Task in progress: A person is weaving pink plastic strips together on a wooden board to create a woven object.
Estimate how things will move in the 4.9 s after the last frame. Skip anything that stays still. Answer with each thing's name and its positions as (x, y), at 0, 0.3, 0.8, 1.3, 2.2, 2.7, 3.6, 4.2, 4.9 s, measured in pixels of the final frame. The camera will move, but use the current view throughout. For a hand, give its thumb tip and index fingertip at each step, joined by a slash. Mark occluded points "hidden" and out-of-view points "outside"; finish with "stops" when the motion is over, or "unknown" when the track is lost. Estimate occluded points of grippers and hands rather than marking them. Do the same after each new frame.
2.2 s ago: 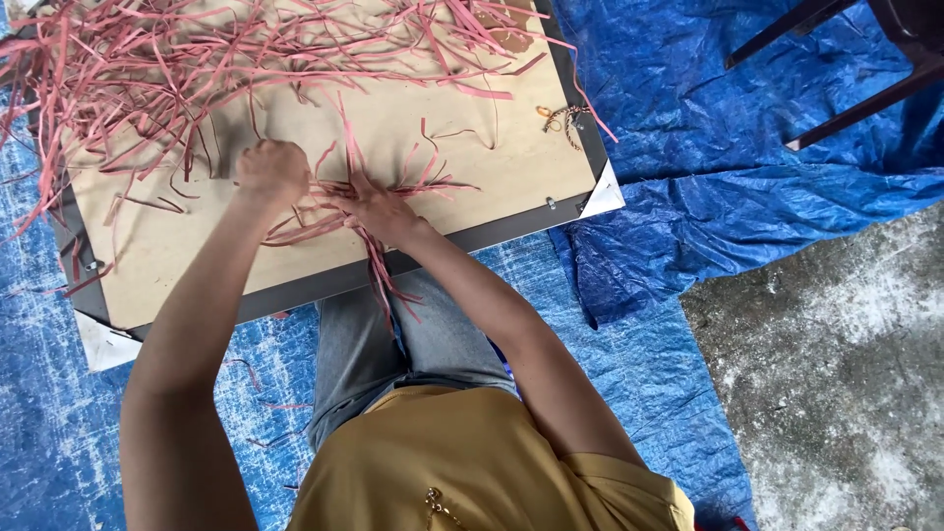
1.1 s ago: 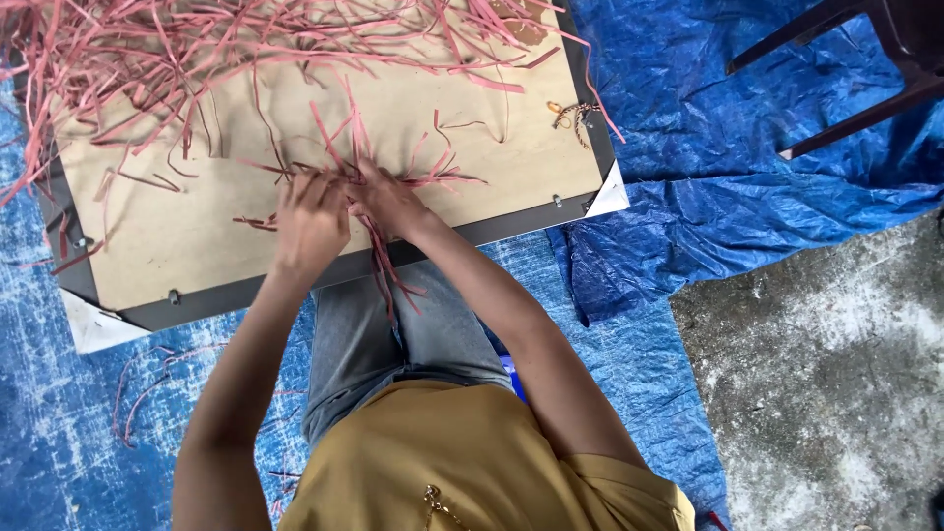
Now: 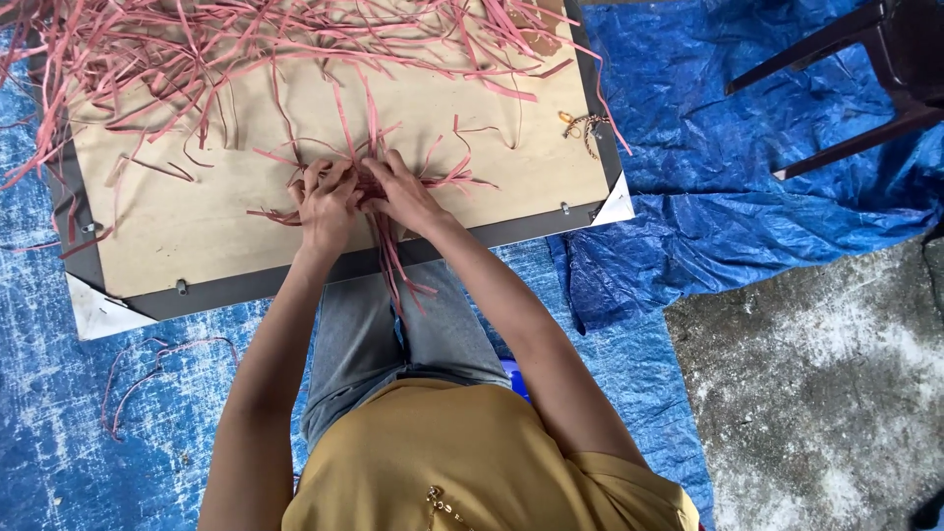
left hand: (362, 194)/(356, 178) (365, 191)/(348, 186) (363, 192)/(344, 169) (358, 198)/(351, 178) (358, 206)/(345, 209) (357, 202)/(350, 184) (352, 200)/(354, 186) (362, 201)/(353, 186) (356, 197)/(346, 184)
right hand: (366, 202)/(362, 159) (366, 205)/(359, 169) (368, 200)/(373, 166) (383, 202)/(376, 171) (392, 201)/(383, 186) (387, 196)/(382, 183) (386, 194)/(376, 171) stops

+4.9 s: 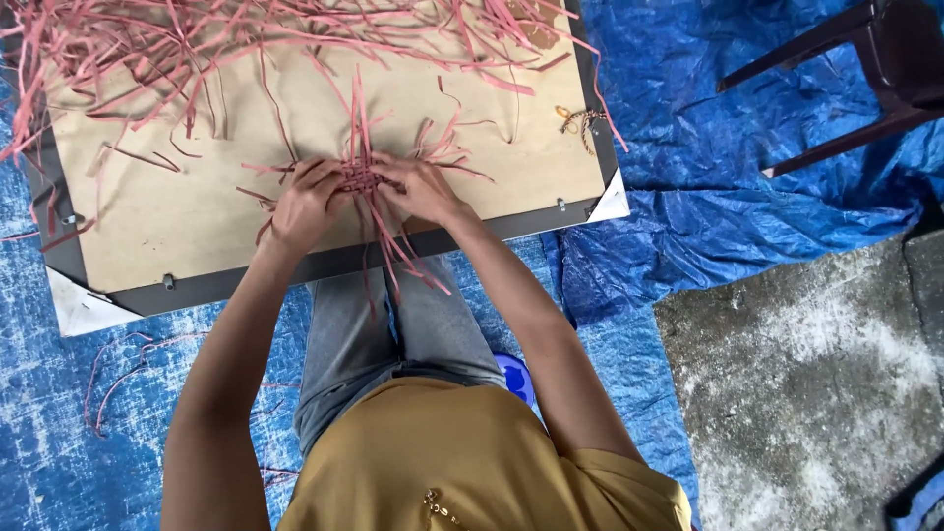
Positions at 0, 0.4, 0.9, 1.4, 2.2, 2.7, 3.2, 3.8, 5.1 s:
right hand: (381, 186)/(368, 168) (367, 187)/(353, 155) (364, 194)/(358, 160) (369, 189)/(357, 162) (383, 190)/(373, 171) (378, 196)/(371, 170) (377, 198)/(361, 151) (386, 179)/(362, 161) (367, 202)/(364, 169)

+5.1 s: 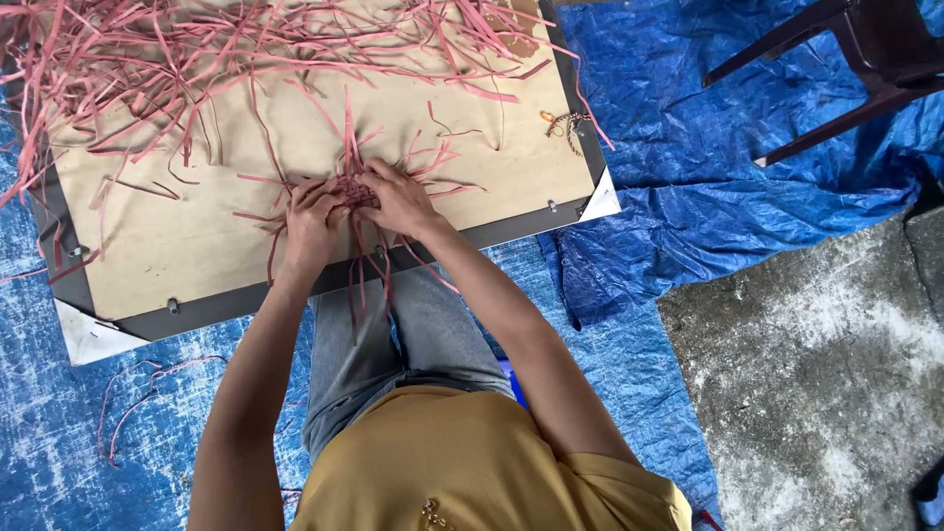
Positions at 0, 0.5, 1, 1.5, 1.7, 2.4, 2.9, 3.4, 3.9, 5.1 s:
left hand: (349, 206)/(341, 199) (350, 213)/(340, 204) (349, 214)/(337, 184) stops
right hand: (360, 216)/(355, 184) (366, 225)/(354, 170) (367, 218)/(353, 180) (370, 209)/(358, 179) (366, 210)/(356, 173) (382, 213)/(365, 175) (374, 204)/(357, 173) (371, 209)/(355, 175) (367, 214)/(352, 171) (381, 201)/(368, 178)

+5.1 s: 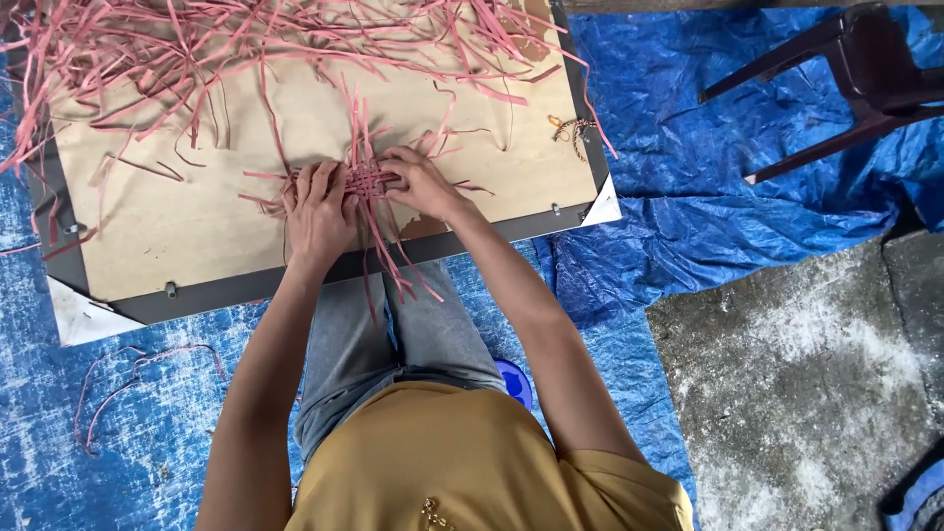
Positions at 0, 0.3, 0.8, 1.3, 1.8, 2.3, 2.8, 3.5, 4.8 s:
left hand: (358, 199)/(344, 171) (357, 199)/(344, 170) (358, 199)/(346, 171) (355, 199)/(344, 171) (356, 197)/(341, 167) (353, 194)/(340, 164) (351, 201)/(337, 172) (348, 209)/(341, 179) (339, 211)/(336, 186)
right hand: (388, 194)/(376, 171) (384, 195)/(381, 182) (381, 198)/(374, 184) (380, 201)/(371, 181) (380, 199)/(377, 178) (382, 197)/(375, 179) (385, 203)/(372, 138) (388, 203)/(361, 147) (381, 197)/(377, 182)

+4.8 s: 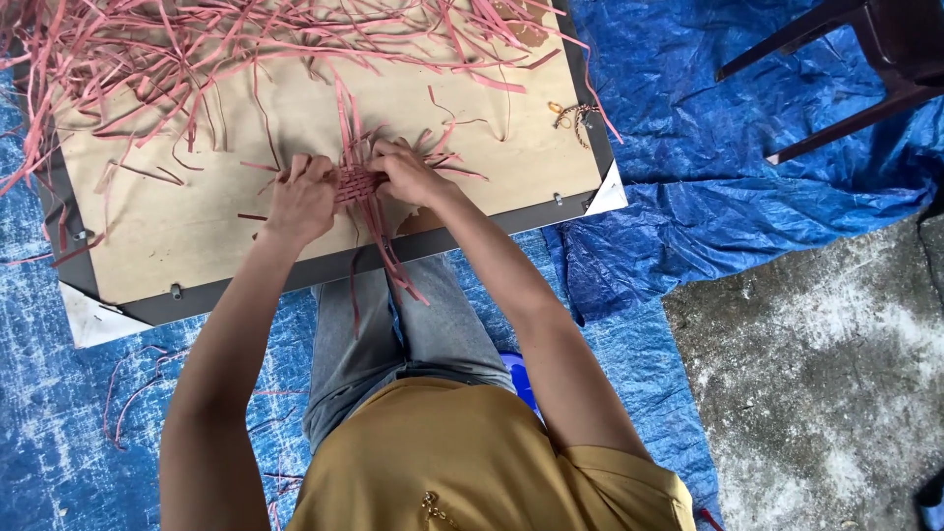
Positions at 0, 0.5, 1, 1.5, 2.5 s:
left hand: (337, 208)/(333, 183) (355, 204)/(342, 173) (357, 202)/(346, 174) stops

